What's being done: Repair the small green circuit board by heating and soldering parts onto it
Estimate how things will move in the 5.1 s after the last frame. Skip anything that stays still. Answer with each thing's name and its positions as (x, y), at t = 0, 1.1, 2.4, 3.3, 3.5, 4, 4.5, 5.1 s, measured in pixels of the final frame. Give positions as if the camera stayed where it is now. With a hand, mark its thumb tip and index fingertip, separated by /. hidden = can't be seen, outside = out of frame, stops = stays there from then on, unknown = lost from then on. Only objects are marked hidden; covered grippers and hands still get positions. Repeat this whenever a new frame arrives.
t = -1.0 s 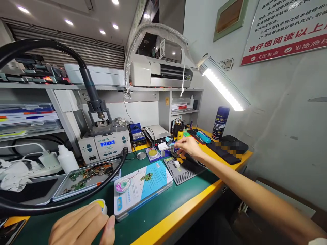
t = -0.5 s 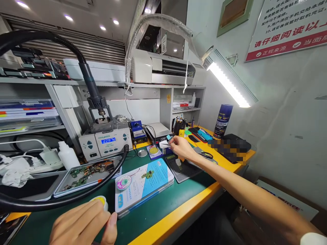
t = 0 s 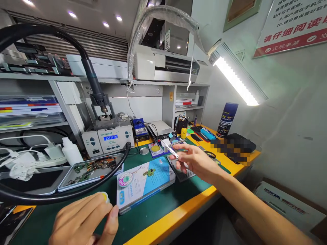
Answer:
metal tweezers: (171, 150) (166, 191) (163, 195) (165, 208) (166, 209) (165, 206) (170, 208) (165, 204)
left hand: (112, 203)/(114, 213) (165, 195)/(160, 202) (152, 192)/(145, 199) (162, 198)/(163, 212) (157, 194)/(161, 210) (157, 199)/(162, 210) (169, 209)/(164, 212) (163, 203)/(157, 216)
right hand: (173, 155)/(172, 147) (174, 210)/(160, 194) (177, 200)/(178, 239) (169, 240)/outside (170, 242)/outside (168, 240)/outside (173, 225)/outside (170, 241)/outside

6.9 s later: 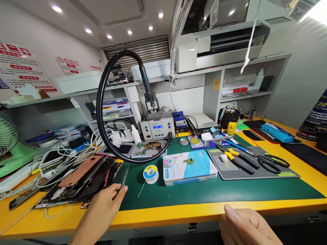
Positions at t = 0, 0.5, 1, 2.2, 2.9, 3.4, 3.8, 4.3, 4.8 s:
metal tweezers: (124, 180) (135, 171) (135, 171) (135, 171) (135, 171) (135, 171) (135, 171) hidden hidden
solder wire spool with blue and yellow label: (151, 174) (151, 174) (151, 174) (151, 174) (151, 174) (150, 173) (147, 166) (177, 143) (181, 144)
left hand: (129, 185)/(125, 195) (122, 184)/(119, 185) (136, 177)/(120, 199) (171, 146)/(172, 149) (161, 138)/(163, 140) (151, 168)/(151, 166) (149, 167)/(149, 156) (182, 155)/(180, 135) (184, 148)/(182, 136)

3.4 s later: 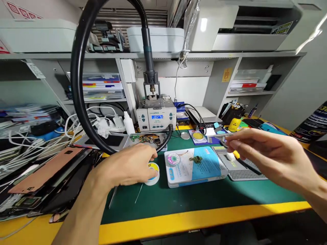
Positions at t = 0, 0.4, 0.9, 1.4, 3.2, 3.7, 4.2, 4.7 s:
solder wire spool with blue and yellow label: (151, 173) (148, 165) (202, 142) (206, 143) (155, 112) (158, 114) (157, 113) (154, 112)
soldering iron with dark handle: (193, 120) (193, 120) (193, 120) (193, 120) (193, 120) (192, 115) (192, 110) (189, 97)
left hand: (154, 169)/(153, 166) (154, 170)/(152, 153) (213, 160)/(206, 131) (219, 150)/(206, 131) (159, 110)/(149, 108) (162, 111)/(153, 109) (160, 110)/(152, 108) (158, 110)/(150, 110)
right hand: (233, 145)/(229, 144) (282, 174)/(268, 171) (225, 140)/(208, 151) (232, 134)/(213, 150) unknown

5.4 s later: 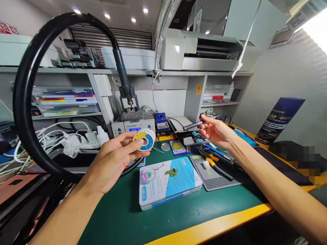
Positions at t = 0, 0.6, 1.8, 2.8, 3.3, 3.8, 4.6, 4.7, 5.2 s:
solder wire spool with blue and yellow label: (144, 141) (159, 154) (160, 157) (162, 157) (146, 147) (130, 137) (122, 137) stops
soldering iron with dark handle: (193, 126) (199, 137) (197, 143) (196, 143) (198, 136) (182, 100) (157, 107) (158, 108) (159, 110)
left hand: (145, 139)/(143, 137) (161, 155)/(150, 145) (161, 159)/(153, 148) (163, 158)/(153, 150) unknown
right hand: (198, 115)/(197, 121) (196, 136)/(199, 139) (189, 146)/(194, 153) (188, 146)/(193, 152) (191, 139)/(196, 147) (172, 111)/(174, 112) (159, 111)/(161, 109) unknown

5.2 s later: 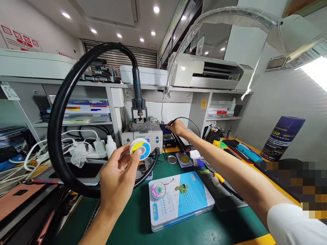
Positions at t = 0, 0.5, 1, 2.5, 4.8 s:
soldering iron with dark handle: (172, 123) (173, 138) stops
right hand: (166, 128)/(168, 125) (172, 138)/(173, 134) (174, 147)/(175, 143) (174, 149)/(175, 144) unknown

